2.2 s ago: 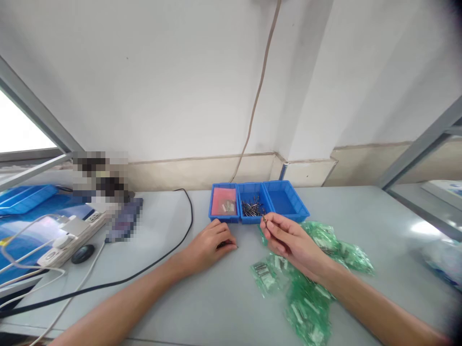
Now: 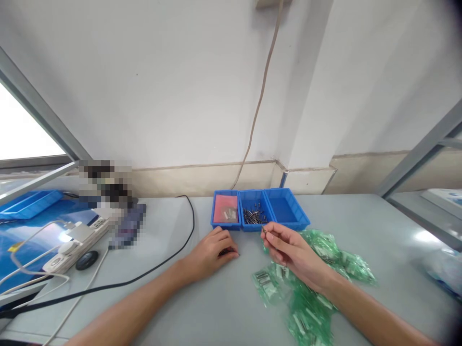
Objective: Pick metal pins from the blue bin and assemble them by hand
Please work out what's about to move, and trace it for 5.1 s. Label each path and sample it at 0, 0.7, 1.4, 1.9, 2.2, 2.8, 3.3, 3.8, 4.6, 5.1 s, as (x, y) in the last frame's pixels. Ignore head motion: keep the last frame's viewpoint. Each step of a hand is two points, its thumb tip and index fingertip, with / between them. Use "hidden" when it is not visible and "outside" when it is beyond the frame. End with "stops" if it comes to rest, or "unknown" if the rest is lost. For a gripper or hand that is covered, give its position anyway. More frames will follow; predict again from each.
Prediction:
small metal pin: (264, 232) (262, 234) (266, 232) (263, 232) (264, 230) (272, 219) (270, 222) (273, 222) (274, 223) (276, 227)
right hand: (266, 231)/(264, 238) (265, 235)/(263, 240) (268, 233)/(266, 236) (266, 234)/(264, 236) (267, 233)/(264, 237) (274, 219)/(271, 222) (273, 223)/(271, 225) (274, 223)/(272, 224) (275, 224)/(276, 232) (279, 228)/(277, 229)

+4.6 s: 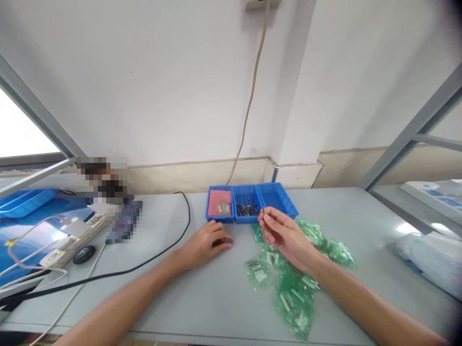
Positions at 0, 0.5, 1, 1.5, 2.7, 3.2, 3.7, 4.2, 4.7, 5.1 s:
right hand: (263, 213)/(264, 221) (267, 217)/(266, 218) (268, 209)/(265, 213) (265, 210)/(262, 213) (264, 211)/(264, 220) (265, 212)/(267, 219) (266, 213)/(263, 214) (266, 213)/(264, 216) (267, 211)/(264, 214) (261, 216)/(255, 211)

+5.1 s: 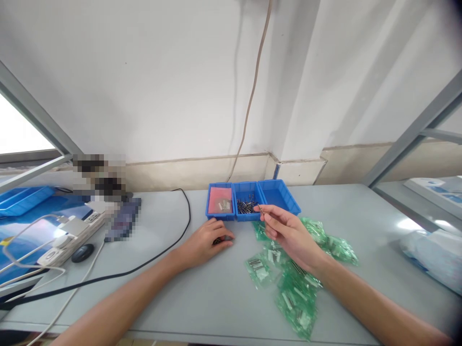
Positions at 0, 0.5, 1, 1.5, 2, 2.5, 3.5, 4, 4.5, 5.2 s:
small metal pin: (261, 211) (260, 213) (255, 217) (258, 216) (257, 217) (256, 222) (262, 211) (258, 217) (255, 222) (261, 211)
right hand: (263, 213)/(257, 208) (261, 216)/(262, 216) (257, 222)/(258, 222) (261, 217)/(257, 222) (259, 221)/(255, 224) (255, 225)/(261, 226) (264, 211)/(262, 220) (261, 215)/(257, 220) (258, 224)/(260, 225) (264, 215)/(262, 223)

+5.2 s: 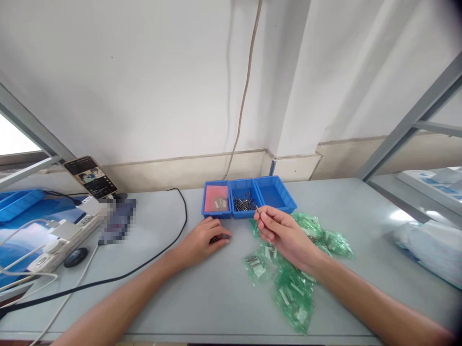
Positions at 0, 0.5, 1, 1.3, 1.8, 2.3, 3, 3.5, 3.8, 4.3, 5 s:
small metal pin: (257, 209) (254, 217) (256, 215) (254, 217) (256, 210) (254, 212) (253, 218) (252, 218) (254, 212) (253, 215) (256, 205)
right hand: (259, 212)/(258, 220) (255, 216)/(255, 219) (256, 217)/(259, 217) (255, 218)/(256, 219) (259, 211)/(257, 218) (258, 214)/(258, 216) (256, 215)/(253, 219) (256, 218)/(251, 217) (257, 213)/(254, 221) (255, 218)/(256, 219) (262, 206)/(262, 207)

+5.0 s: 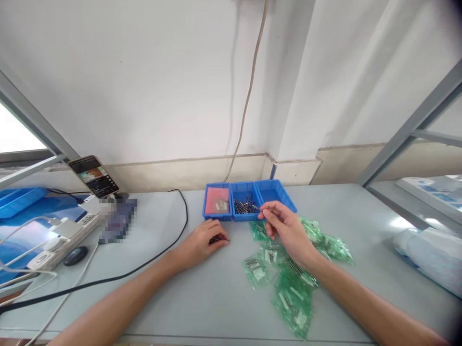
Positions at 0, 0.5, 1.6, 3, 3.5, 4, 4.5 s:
small metal pin: (257, 208) (257, 217) (233, 237) (250, 223) (255, 219) (258, 213) (266, 212)
right hand: (263, 209)/(263, 211) (257, 217)/(252, 213) (243, 247)/(231, 246) (257, 224)/(250, 226) (257, 216)/(257, 219) (259, 212)/(260, 214) (268, 205)/(269, 224)

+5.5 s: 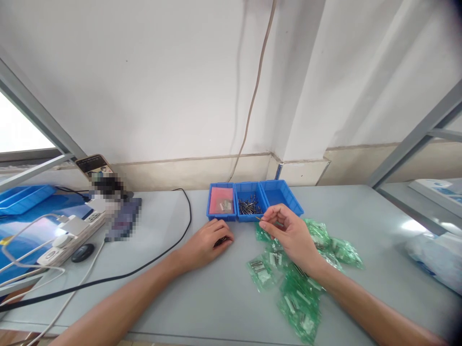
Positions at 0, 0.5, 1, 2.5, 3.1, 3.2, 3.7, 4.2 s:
small metal pin: (260, 219) (264, 218) (258, 220) (270, 213) (275, 205) (272, 206) (258, 222) (263, 218)
small metal pin: hidden hidden hidden (231, 265) (229, 263) (228, 257) (228, 246) hidden
left hand: (230, 240)/(233, 243) (230, 240)/(233, 243) (231, 240)/(233, 242) (229, 241)/(231, 242) (236, 266)/(235, 245) (235, 257)/(234, 245) (236, 266)/(234, 243) (232, 246)/(230, 247)
right hand: (260, 220)/(266, 220) (265, 214)/(261, 218) (260, 222)/(258, 219) (269, 211)/(271, 214) (277, 205)/(273, 210) (276, 206)/(272, 211) (261, 222)/(261, 224) (266, 215)/(264, 224)

